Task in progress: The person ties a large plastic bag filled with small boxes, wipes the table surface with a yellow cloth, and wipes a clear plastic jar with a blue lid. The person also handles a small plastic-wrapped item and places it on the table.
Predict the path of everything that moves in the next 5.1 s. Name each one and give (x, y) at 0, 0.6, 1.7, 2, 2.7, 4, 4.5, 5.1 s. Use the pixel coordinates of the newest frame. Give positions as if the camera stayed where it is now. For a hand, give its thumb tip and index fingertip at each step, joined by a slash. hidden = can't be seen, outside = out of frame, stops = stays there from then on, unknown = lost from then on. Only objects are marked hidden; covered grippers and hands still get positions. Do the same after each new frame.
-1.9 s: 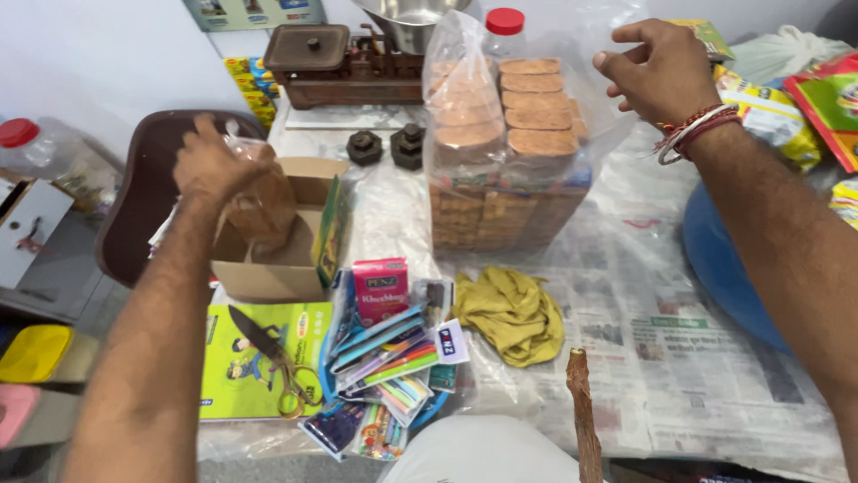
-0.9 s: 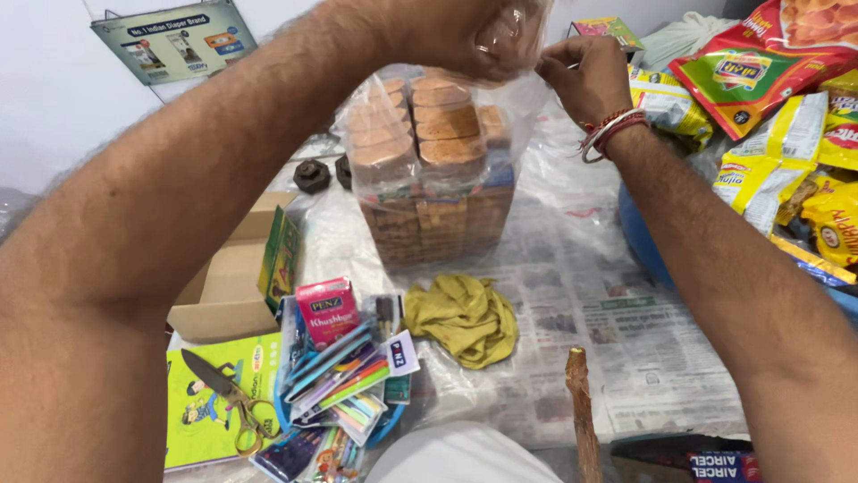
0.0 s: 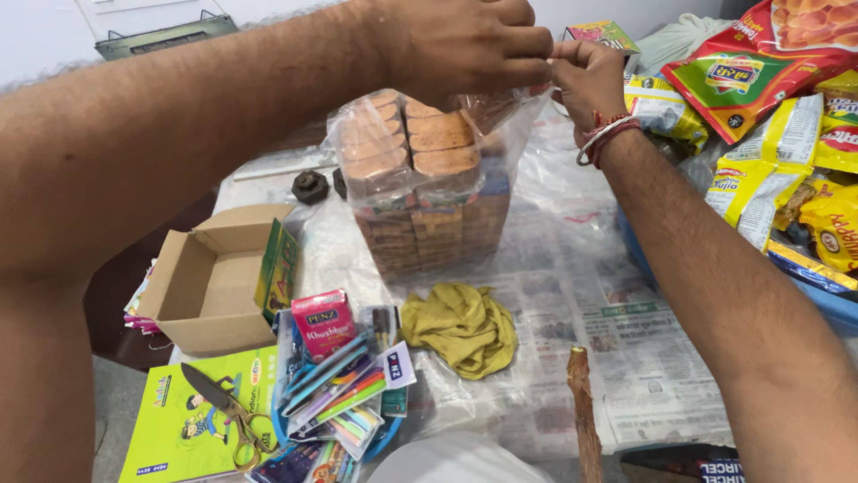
small plastic-wrapped rusk packet: (491, 110) (494, 107) (493, 117) (497, 119) (484, 101) (510, 131) (512, 137) (525, 107)
left hand: (471, 99)/(538, 82) (479, 83)/(543, 90) (470, 92)/(548, 101) (468, 103)/(535, 89) (453, 85)/(530, 67) (550, 91)/(524, 80) (555, 119)/(481, 79) (530, 62)/(491, 51)
right hand: (549, 64)/(545, 58) (549, 87)/(541, 84) (528, 109)/(527, 106) (527, 129)/(526, 119) (507, 158)/(501, 137) (526, 180)/(538, 169) (536, 111)/(535, 123) (547, 94)/(542, 108)

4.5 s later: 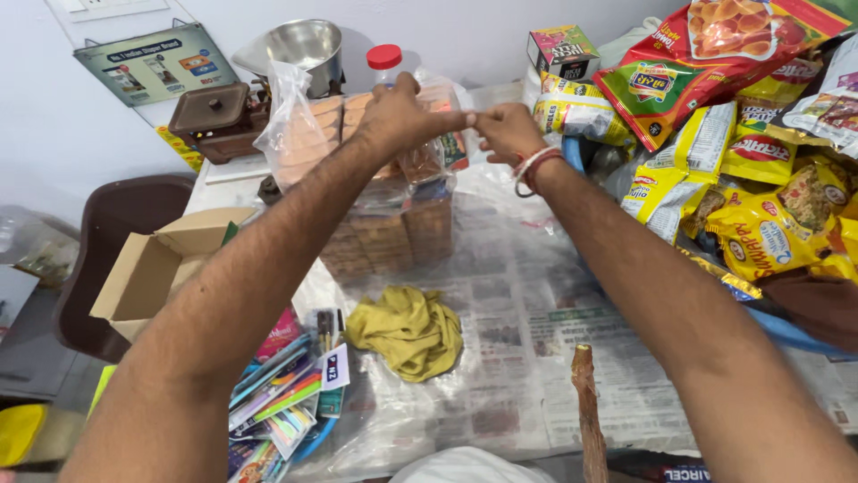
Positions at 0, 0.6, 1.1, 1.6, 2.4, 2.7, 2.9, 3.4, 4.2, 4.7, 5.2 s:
small plastic-wrapped rusk packet: (432, 145) (435, 118) (426, 136) (436, 136) (423, 127) (396, 93) (362, 100) (291, 77) (309, 73) (324, 80) (338, 87)
small plastic-wrapped rusk packet: (383, 174) (383, 174) (383, 174) (383, 174) (383, 174) (383, 174) (383, 174) (367, 133) (374, 144) (405, 139) (423, 152)
left hand: (469, 127)/(408, 90) (439, 73)/(409, 63) (454, 90)/(417, 84) (451, 93)/(403, 79) (448, 81)/(400, 54) (356, 34)/(351, 51) (287, 55)/(304, 65) (240, 59)/(238, 73) (260, 63)/(249, 77) (282, 59)/(262, 72) (307, 69)/(268, 77)
right hand: (470, 119)/(473, 130) (479, 102)/(476, 116) (457, 82)/(462, 90) (465, 62)/(462, 76) (465, 124)/(458, 132) (468, 120)/(464, 127) (462, 113)/(460, 119) (381, 118)/(390, 87) (373, 123)/(367, 135) (380, 96)/(386, 96) (390, 118)/(425, 94)

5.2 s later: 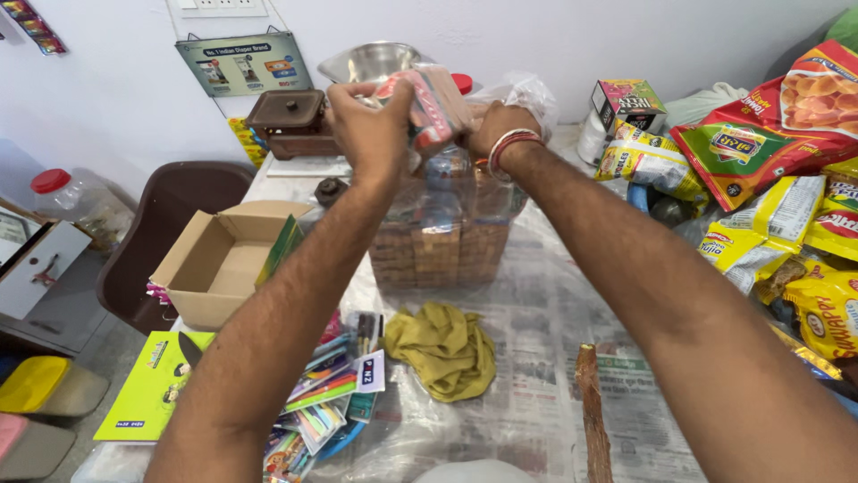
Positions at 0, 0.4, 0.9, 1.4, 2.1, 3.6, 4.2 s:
small plastic-wrapped rusk packet: (429, 107) (429, 108) (438, 119) (453, 108) (449, 143) (447, 119) (445, 107)
left hand: (407, 87)/(366, 90) (446, 92)/(395, 80) (450, 113)/(417, 89) (474, 122)/(443, 101) (436, 100)/(420, 85) (423, 194)/(419, 144) (417, 168)/(369, 121)
right hand: (462, 141)/(497, 122) (459, 135)/(463, 103) (460, 145)/(478, 130) (465, 156)/(484, 129) (465, 186)/(469, 106) (461, 160)/(437, 84) (463, 150)/(430, 77)

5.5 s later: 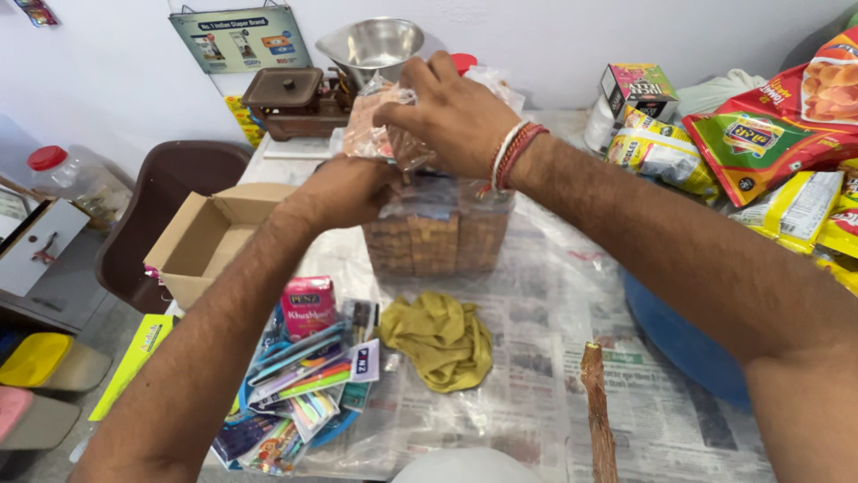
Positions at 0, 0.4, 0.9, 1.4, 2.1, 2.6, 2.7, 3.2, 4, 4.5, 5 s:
small plastic-wrapped rusk packet: (418, 141) (420, 132) (419, 137) (418, 143) (431, 119) stops
large clear plastic bag of rusks: (437, 199) (433, 193) (431, 186) (431, 190) (432, 177) (440, 181) (436, 178) (449, 176) (445, 172) (445, 169) (437, 155)
left hand: (381, 198)/(396, 191) (388, 199)/(403, 194) (349, 138)/(340, 156) (341, 130)/(343, 141) (344, 99)/(339, 83) (358, 87)/(349, 67) (359, 79)/(349, 60) (347, 67)/(350, 41) (372, 55)/(376, 21) (380, 46)/(381, 20) (352, 45)/(358, 43)
right hand: (425, 144)/(378, 119) (411, 162)/(388, 99) (425, 181)/(399, 117) (435, 167)/(406, 123) (415, 116)/(415, 104) (386, 93)/(394, 89) (386, 87)/(399, 95) (397, 55)/(409, 57) (388, 92)/(401, 73) (392, 116)/(392, 90) (395, 101)/(397, 71)

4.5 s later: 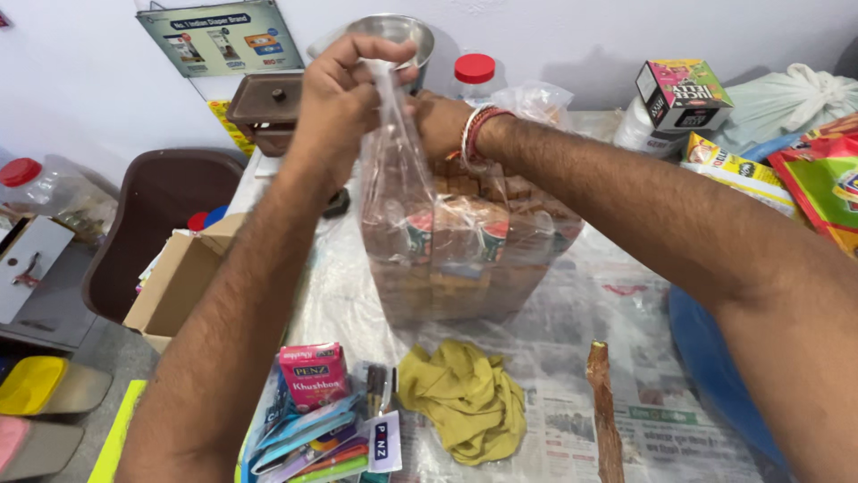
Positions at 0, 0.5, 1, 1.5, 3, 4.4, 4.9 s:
small plastic-wrapped rusk packet: (472, 205) (472, 205) (472, 205) (472, 205) (472, 205) (505, 153) (501, 160)
large clear plastic bag of rusks: (466, 235) (460, 231) (445, 231) (442, 231) (445, 259) (493, 194) (492, 198)
small plastic-wrapped rusk packet: (539, 209) (539, 209) (539, 209) (539, 209) (539, 209) (558, 164) (561, 171)
small plastic-wrapped rusk packet: (402, 199) (402, 199) (402, 199) (402, 199) (402, 199) (442, 145) (438, 151)
left hand: (388, 91)/(389, 59) (352, 87)/(359, 87) (353, 123)/(350, 101) (328, 94)/(324, 110) (406, 242)/(400, 176) (389, 184)/(398, 191) (410, 223)/(434, 224)
right hand: (400, 158)/(399, 123) (404, 139)/(406, 102) (536, 129)/(559, 99) (552, 46)/(556, 53) (550, 110)/(545, 102) (620, 227)/(597, 220) (573, 251)/(547, 237)

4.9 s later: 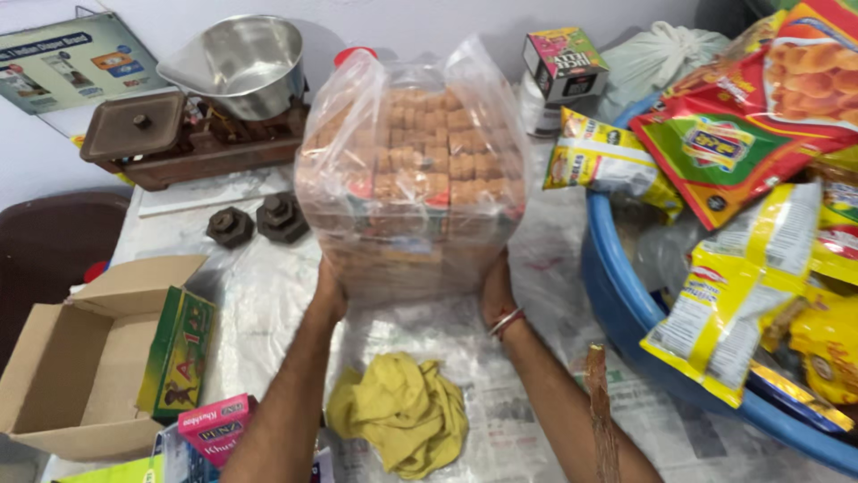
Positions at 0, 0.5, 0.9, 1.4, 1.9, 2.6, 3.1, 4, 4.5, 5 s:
small plastic-wrapped rusk packet: (413, 158) (467, 128) (489, 84) (492, 54) (482, 57) (483, 50) (487, 47) (501, 52) (494, 51) (476, 43)
large clear plastic bag of rusks: (413, 199) (460, 162) (479, 116) (480, 90) (468, 94) (468, 92) (473, 88) (486, 93) (481, 92) (470, 88)
small plastic-wrapped rusk packet: (480, 158) (530, 119) (546, 76) (542, 46) (534, 51) (530, 47) (533, 41) (544, 46) (540, 45) (525, 40)
small plastic-wrapped rusk packet: (346, 156) (404, 125) (427, 81) (438, 56) (425, 57) (428, 51) (434, 48) (446, 53) (440, 52) (421, 45)
left hand: (330, 239)/(358, 234) (357, 200)/(397, 203) (382, 153)/(414, 157) (397, 127)/(427, 131) (401, 162)/(393, 150) (428, 187)/(405, 162) (428, 197)/(400, 164) (427, 204)/(407, 164) (434, 201)/(404, 162) (444, 221)/(417, 189)
right hand: (503, 241)/(477, 229) (540, 217)/(509, 201) (550, 168)/(520, 158) (550, 134)/(527, 124) (524, 149)/(525, 143) (497, 150)/(527, 148) (499, 150)/(525, 140) (513, 180)/(531, 153) (504, 181)/(522, 153) (468, 240)/(488, 209)

